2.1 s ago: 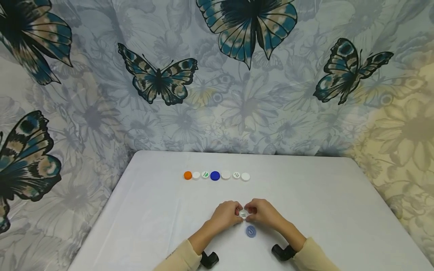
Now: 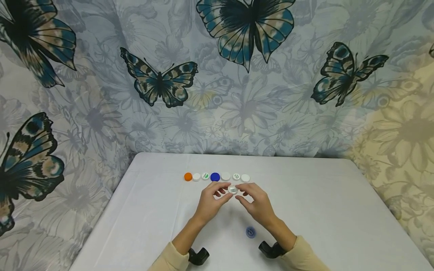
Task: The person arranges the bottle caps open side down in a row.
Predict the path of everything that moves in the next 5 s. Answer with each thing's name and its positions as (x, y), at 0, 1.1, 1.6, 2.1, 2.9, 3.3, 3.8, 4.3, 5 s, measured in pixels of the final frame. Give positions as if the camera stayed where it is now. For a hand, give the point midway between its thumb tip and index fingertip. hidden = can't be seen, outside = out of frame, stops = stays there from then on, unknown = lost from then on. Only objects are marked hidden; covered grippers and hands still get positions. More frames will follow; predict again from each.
white bottle cap with green logo: (233, 190) (231, 191) (234, 191) (232, 192) (233, 194) (237, 193) (241, 188) (246, 183) (256, 175)
left hand: (238, 190) (234, 190) (238, 194) (237, 194) (238, 195) (241, 195) (246, 189) (252, 185) (262, 177)
right hand: (243, 193) (239, 192) (241, 195) (238, 195) (239, 197) (242, 195) (247, 190) (253, 185) (263, 177)

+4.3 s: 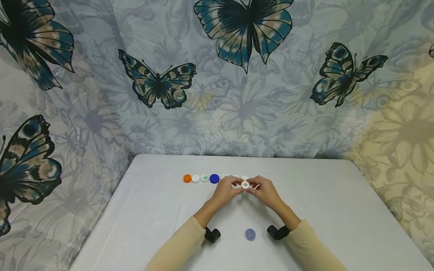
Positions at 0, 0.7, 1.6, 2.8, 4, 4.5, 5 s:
white bottle cap with green logo: (245, 184) (255, 176) (254, 180) stops
translucent light blue bottle cap: (250, 234) (250, 234) (250, 234) (248, 234) (240, 207) (232, 195) (232, 193)
left hand: (251, 186) (261, 178) (260, 185) (252, 237) (245, 208) (238, 196) (237, 194)
right hand: (252, 186) (262, 178) (266, 186) (256, 236) (247, 209) (240, 198) (242, 197)

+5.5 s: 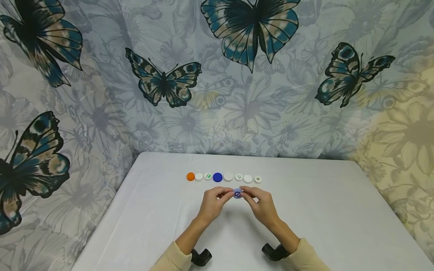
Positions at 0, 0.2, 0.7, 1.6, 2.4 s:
translucent light blue bottle cap: (237, 193) (237, 193) (240, 194) (257, 181) (268, 175)
left hand: (240, 193) (241, 191) (245, 195) (262, 182) (274, 177)
right hand: (247, 193) (246, 193) (247, 196) (263, 183) (275, 177)

